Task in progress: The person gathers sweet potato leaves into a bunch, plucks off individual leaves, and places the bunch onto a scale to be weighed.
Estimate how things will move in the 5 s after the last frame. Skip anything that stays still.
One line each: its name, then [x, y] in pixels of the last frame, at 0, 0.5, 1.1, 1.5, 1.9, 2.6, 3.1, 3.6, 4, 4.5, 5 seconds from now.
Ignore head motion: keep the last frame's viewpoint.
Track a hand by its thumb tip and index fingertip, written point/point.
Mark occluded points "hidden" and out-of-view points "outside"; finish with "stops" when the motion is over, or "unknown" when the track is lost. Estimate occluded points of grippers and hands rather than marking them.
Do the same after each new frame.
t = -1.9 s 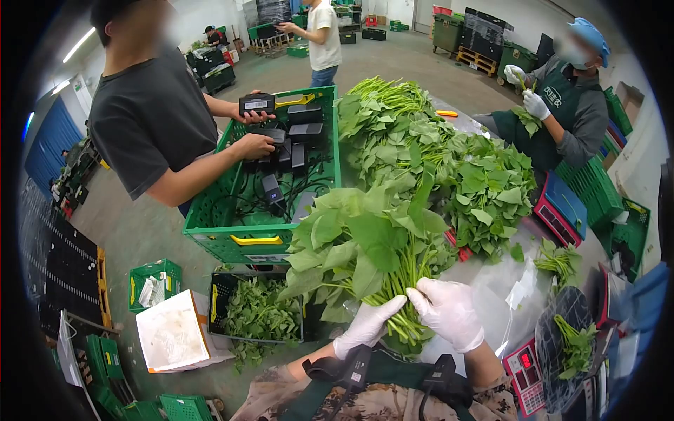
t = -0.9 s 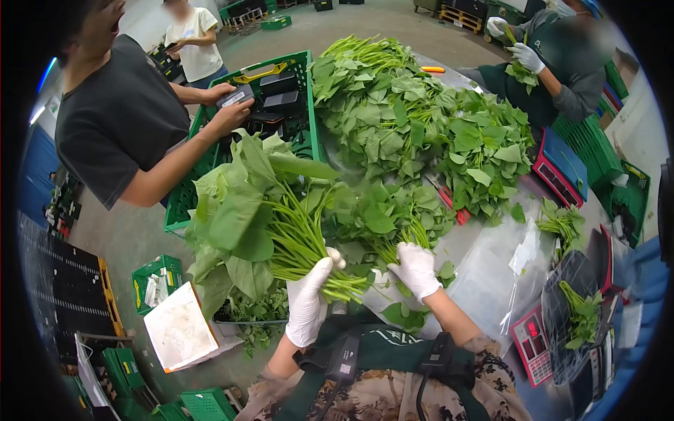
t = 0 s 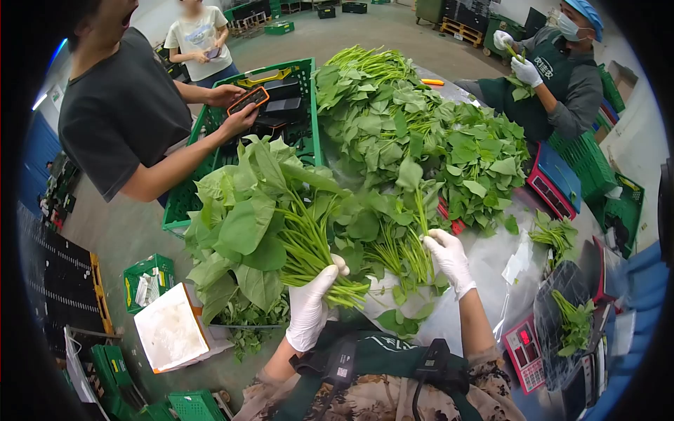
large bunch of sweet potato leaves: [276, 234] [302, 223] [337, 215] [389, 215] [425, 234] [425, 239] [431, 250] [429, 260] [457, 268] [466, 276] [482, 299]
left hand: [334, 268]/[331, 256] [359, 270]/[361, 260] [383, 267]/[387, 257] [420, 274]/[424, 256] [431, 284]/[436, 269] [430, 288]/[436, 280] [431, 311]/[428, 315] [445, 255]/[441, 300] [401, 175]/[416, 191] [445, 276]/[461, 242] [467, 307]/[477, 291]
right hand: [426, 240]/[423, 238] [450, 233]/[445, 227] [462, 245]/[459, 230] [424, 268]/[435, 259] [438, 278]/[451, 272] [437, 328]/[434, 293] [425, 314]/[414, 269] [434, 290]/[427, 259] [470, 275]/[479, 240] [465, 289]/[486, 248] [474, 306]/[495, 268]

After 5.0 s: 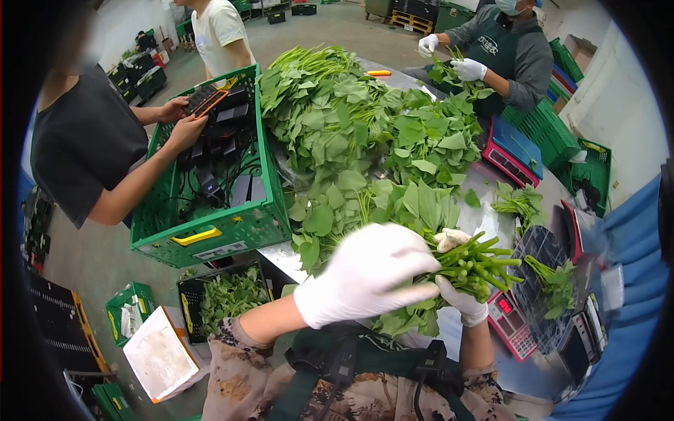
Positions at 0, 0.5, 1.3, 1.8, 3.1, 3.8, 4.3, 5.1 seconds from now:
large bunch of sweet potato leaves: [437, 268] [451, 288] [409, 290] [440, 292] [556, 286] stops
left hand: [419, 277]/[425, 258] [432, 273]/[433, 265] [378, 225]/[387, 215] [358, 157]/[360, 150] [518, 305]/[526, 296] [523, 297]/[530, 289] [540, 256]/[540, 254] [538, 246]/[535, 242]
right hand: [434, 278]/[448, 237] [453, 296]/[466, 265] [407, 291]/[416, 254] [452, 295]/[462, 270] [543, 283]/[551, 263] [538, 278]/[553, 256] stops

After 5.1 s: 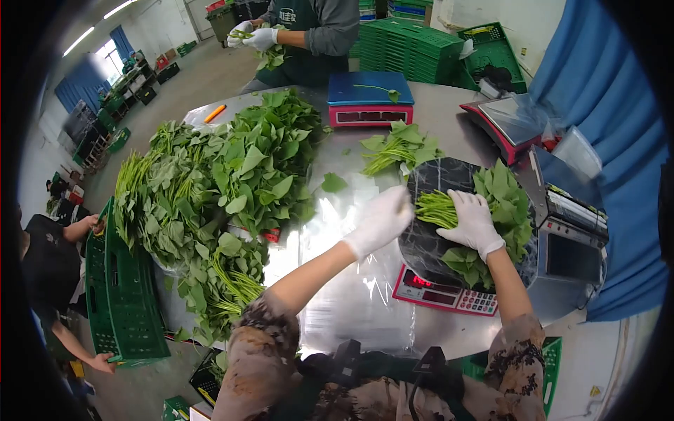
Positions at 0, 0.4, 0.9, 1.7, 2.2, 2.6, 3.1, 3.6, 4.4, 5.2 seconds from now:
small bunch of sweet potato leaves: hidden hidden hidden [204, 255] [177, 257] [199, 252] [210, 235] [181, 333] [159, 314] [178, 314]
left hand: [404, 206]/[400, 202] [296, 290]/[299, 296] [217, 332]/[220, 340] [204, 331]/[194, 316] [206, 316]/[210, 313] [194, 317]/[197, 310] [169, 326]/[181, 314] [215, 342]/[216, 332] [188, 319]/[193, 309] [204, 332]/[215, 327]
right hand: [442, 230]/[452, 192] [414, 248]/[410, 220] [336, 290]/[331, 285] [222, 285]/[223, 283] [199, 295]/[198, 292] [209, 275]/[206, 272] [213, 271]/[213, 268] [250, 288]/[254, 281] [209, 324]/[209, 319] [196, 309]/[196, 312]

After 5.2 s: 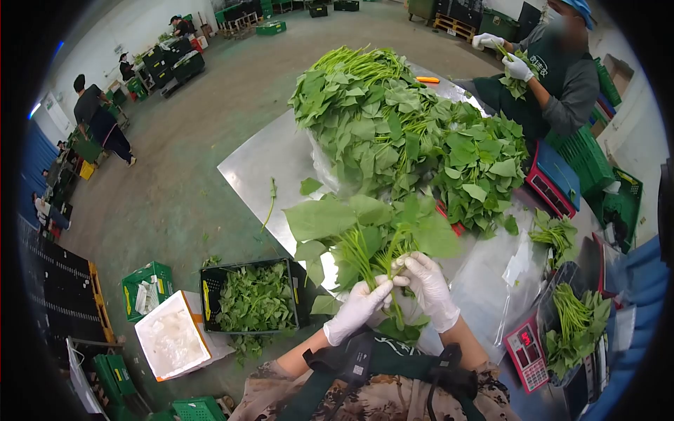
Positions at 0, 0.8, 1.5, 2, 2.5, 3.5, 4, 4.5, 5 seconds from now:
small bunch of sweet potato leaves: [363, 244] [341, 263] [339, 239] [337, 236] [344, 239] [331, 244] [337, 233] [328, 238] [342, 240]
left hand: [388, 284]/[399, 285] [360, 274]/[366, 280] [373, 269]/[384, 268] [382, 272]/[389, 268] [386, 273]/[392, 266] [362, 270]/[375, 274] [374, 261]/[385, 265] [364, 265]/[379, 267] [371, 269]/[381, 258]
right hand: [409, 259]/[400, 261] [424, 261]/[431, 261] [462, 246]/[460, 233] [446, 256]/[442, 245] [394, 284]/[391, 277] [419, 204]/[424, 200] [431, 237]/[420, 235] [427, 241]/[416, 243] [389, 279]/[379, 280]

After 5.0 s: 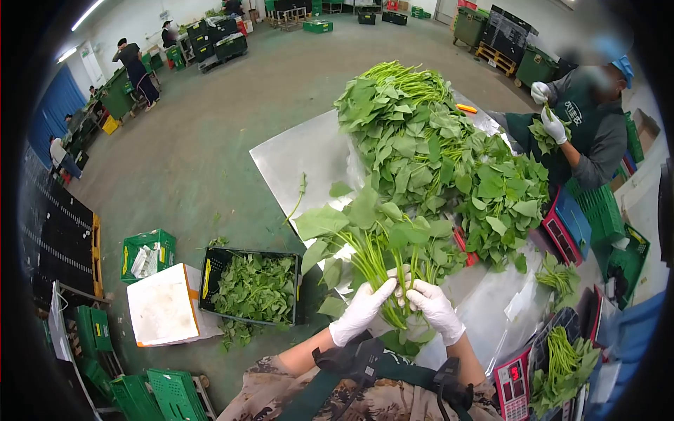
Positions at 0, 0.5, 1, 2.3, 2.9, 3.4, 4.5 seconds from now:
small bunch of sweet potato leaves: [371, 247] [372, 253] [371, 254] [303, 252] [359, 260] [360, 260] [324, 243]
left hand: [393, 280]/[403, 271] [393, 287]/[403, 289] [399, 293]/[405, 293] [331, 269]/[341, 271] [385, 288]/[393, 289] [399, 288]/[403, 282] [352, 256]/[362, 254]
right hand: [407, 292]/[397, 292] [400, 306]/[397, 302] [415, 276]/[421, 266] [425, 282]/[434, 283] [448, 281]/[447, 279] [415, 295]/[423, 290] [431, 276]/[424, 279]

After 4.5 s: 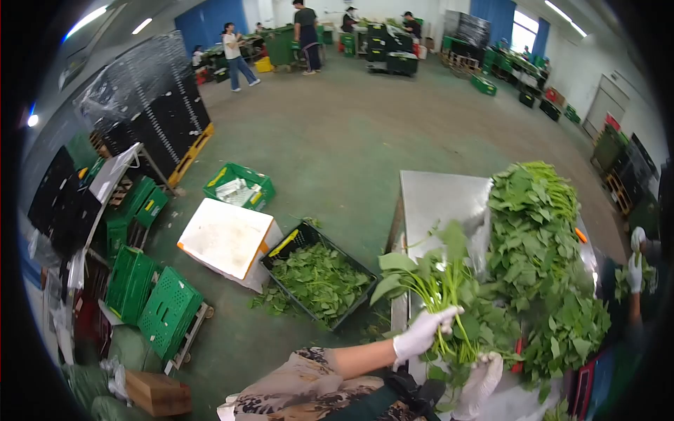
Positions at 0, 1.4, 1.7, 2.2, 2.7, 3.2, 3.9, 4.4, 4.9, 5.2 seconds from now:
small bunch of sweet potato leaves: [440, 286] [406, 255] [437, 296] [430, 307] [448, 301] [466, 315] [453, 306] [428, 278] [487, 319] [480, 357]
left hand: [455, 310]/[461, 312] [426, 284]/[430, 290] [441, 322]/[444, 326] [436, 323]/[447, 329] [461, 339]/[464, 340] [472, 362]/[472, 357] [464, 341]/[466, 342] [455, 300]/[457, 301] [468, 367]/[470, 368] [452, 389]/[450, 391]
right hand: [498, 357]/[491, 357] [458, 376]/[458, 370] [467, 360]/[472, 362] [504, 360]/[494, 358] [506, 357]/[500, 352] [481, 354]/[481, 347] [483, 359]/[482, 356] [487, 377]/[486, 374] [478, 361]/[472, 357] [464, 383]/[456, 389]

